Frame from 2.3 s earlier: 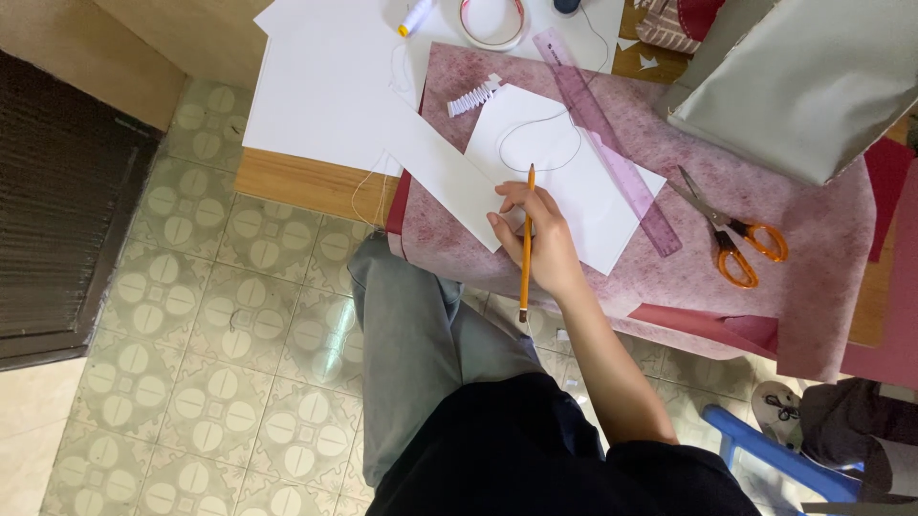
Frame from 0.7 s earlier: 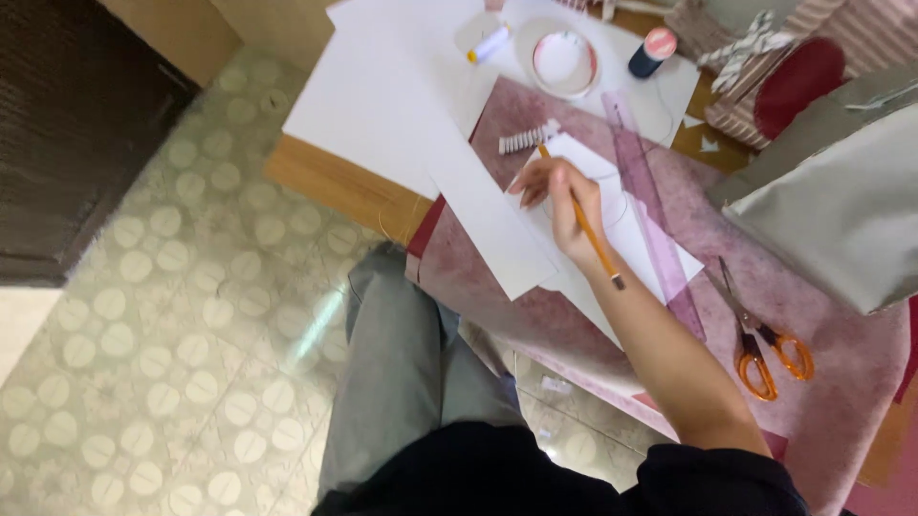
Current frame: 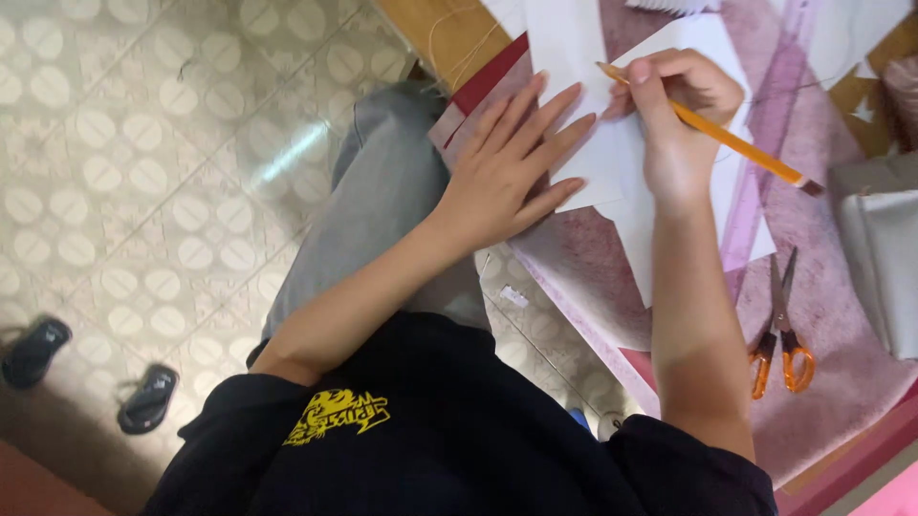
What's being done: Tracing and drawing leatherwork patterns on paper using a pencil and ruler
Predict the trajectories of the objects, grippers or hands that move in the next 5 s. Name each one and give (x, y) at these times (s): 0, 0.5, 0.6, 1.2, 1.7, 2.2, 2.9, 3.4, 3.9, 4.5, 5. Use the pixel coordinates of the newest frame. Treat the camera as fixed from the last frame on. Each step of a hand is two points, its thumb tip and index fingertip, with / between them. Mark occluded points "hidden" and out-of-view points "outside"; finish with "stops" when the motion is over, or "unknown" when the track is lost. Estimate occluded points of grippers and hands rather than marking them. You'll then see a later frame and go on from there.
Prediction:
orange pencil: (710, 129) (731, 125) (735, 125) (738, 121) (740, 126) (748, 110) (801, 134) (770, 138) (813, 151) (852, 244) (859, 206)
pink transparent ruler: (765, 143) (765, 143) (765, 143) (765, 143) (765, 143) (765, 143) (763, 146) (770, 132) (863, 79) (736, 121) (571, 71)
long white paper strip: (569, 72) (569, 72) (569, 72) (569, 72) (569, 72) (569, 72) (569, 72) (574, 86) (582, 114) (608, 174) (608, 174)
left hand: (582, 182)/(592, 120) (581, 179)/(589, 123) (581, 176)/(589, 123) (580, 178)/(589, 124) (581, 178)/(587, 124) (580, 178)/(587, 125) (578, 179)/(589, 124) (582, 201)/(588, 149) (582, 268)/(599, 215) (682, 186)/(712, 218) (504, 25)/(599, 26)
right hand: (637, 63)/(633, 86) (628, 67)/(643, 114) (643, 62)/(637, 111) (698, 63)/(635, 126) (618, 75)/(656, 125) (630, 98)/(654, 149) (780, 91)/(845, 94) (776, 108)/(831, 97) (872, 105)/(900, 87) (773, 93)/(863, 106) outside/(860, 100)

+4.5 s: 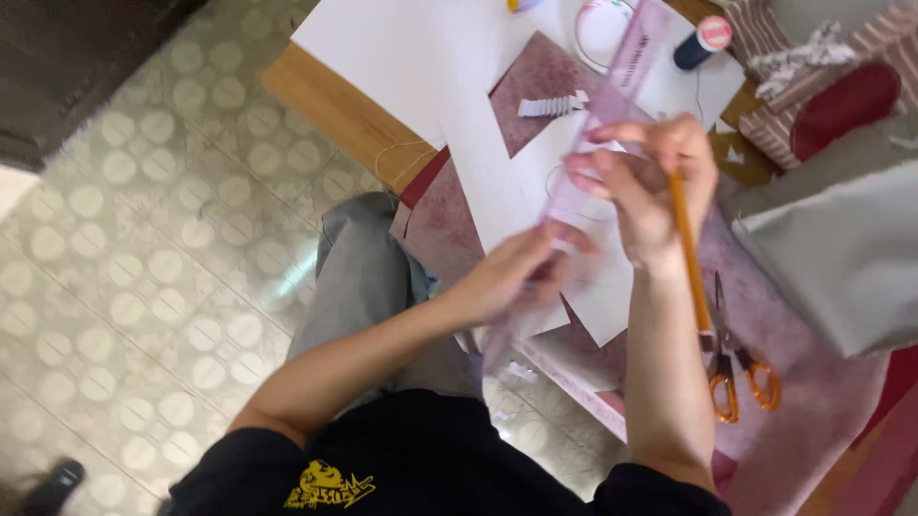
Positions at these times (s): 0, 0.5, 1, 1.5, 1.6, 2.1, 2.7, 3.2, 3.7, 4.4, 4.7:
orange pencil: (688, 251) (697, 224) (653, 222) (597, 228) (595, 230) (597, 230) (600, 228) (599, 231) (598, 234) (590, 233) (587, 235)
pink transparent ruler: (577, 179) (464, 167) (486, 178) (491, 171) stops
left hand: (553, 230)/(595, 251) (412, 144)/(473, 135) (459, 167)/(504, 143) (498, 167)/(470, 78) (498, 167)/(469, 77) (499, 164)/(467, 79) (486, 136)/(456, 53) (381, 39)/outside stops
right hand: (600, 157)/(655, 156) (681, 113)/(666, 152) (624, 119)/(622, 158) (559, 141)/(558, 172) (555, 143)/(553, 172) (552, 148)/(543, 173) (566, 143)/(549, 175) (571, 139)/(557, 176) (569, 141)/(558, 182) (561, 145)/(549, 179) (556, 144)/(544, 178)

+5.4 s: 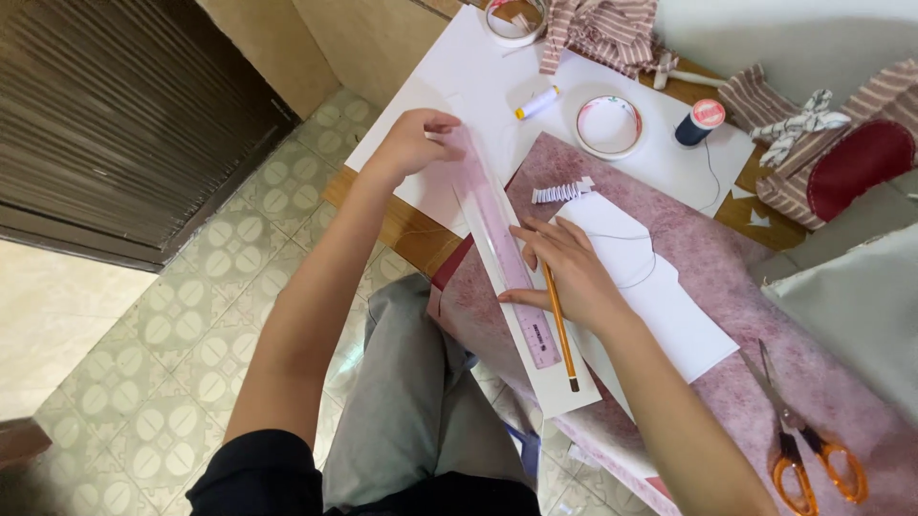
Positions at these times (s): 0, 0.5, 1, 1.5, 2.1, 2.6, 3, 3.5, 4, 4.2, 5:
orange pencil: (558, 315) (593, 320) (593, 313) (600, 309) (540, 334) (526, 345) (627, 266) (614, 258) stops
pink transparent ruler: (501, 247) (505, 153) (490, 141) (454, 157) (472, 198) (472, 213) (471, 215) (475, 221) (506, 251) (511, 256) (515, 257)
left hand: (464, 156)/(456, 122) (477, 25)/outside (479, 108)/(485, 90) (439, 114)/(443, 102) (468, 160)/(475, 149) (475, 171)/(482, 162) (474, 168)/(482, 160) (492, 179)/(497, 165) (523, 205)/(530, 186) (520, 207)/(541, 196) (531, 215)/(503, 239)
right hand: (504, 297)/(518, 253) (530, 258)/(526, 255) (543, 239)/(534, 238) (553, 234)/(544, 244) (490, 351)/(509, 282) (482, 358)/(487, 278) (656, 225)/(609, 165) (481, 358)/(458, 269) (464, 381)/(440, 292) (464, 383)/(435, 293) (442, 368)/(432, 285)

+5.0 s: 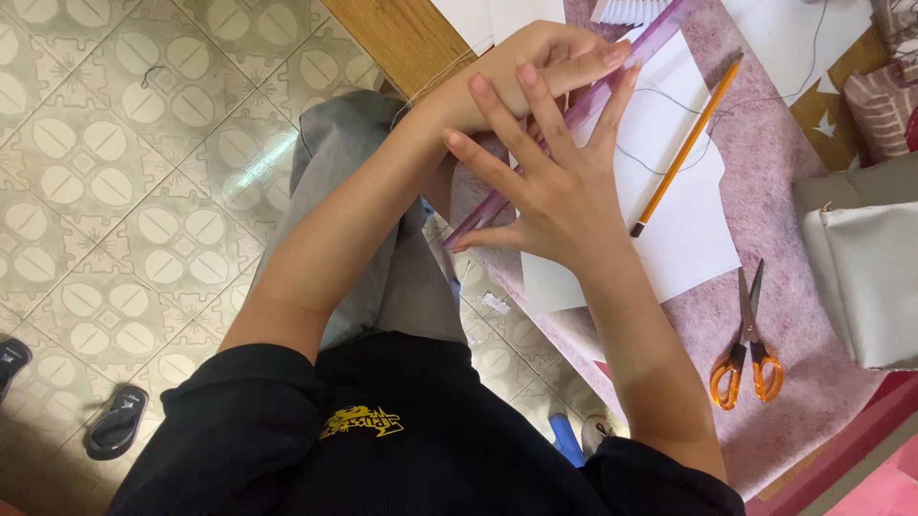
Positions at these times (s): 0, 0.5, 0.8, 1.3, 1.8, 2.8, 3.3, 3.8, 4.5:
pink transparent ruler: (574, 115) (569, 118) (566, 114) (556, 107) (557, 105) (564, 118) (563, 117) (558, 114) (555, 114)
left hand: (632, 51)/(562, 79) (612, 64)/(622, 50) (624, 37)/(571, 64) (607, 19)/(601, 70) (607, 18)/(592, 64) (583, 98)/(624, 42) (625, 45)/(612, 70) (624, 32)/(575, 65) (617, 26)/(577, 72)
right hand: (431, 249)/(441, 131) (436, 253)/(456, 134) (438, 258)/(455, 141) (437, 252)/(481, 114) (434, 241)/(495, 96) (431, 269)/(442, 143) (427, 266)/(440, 138) (427, 262)/(440, 137) (421, 248)/(442, 142)

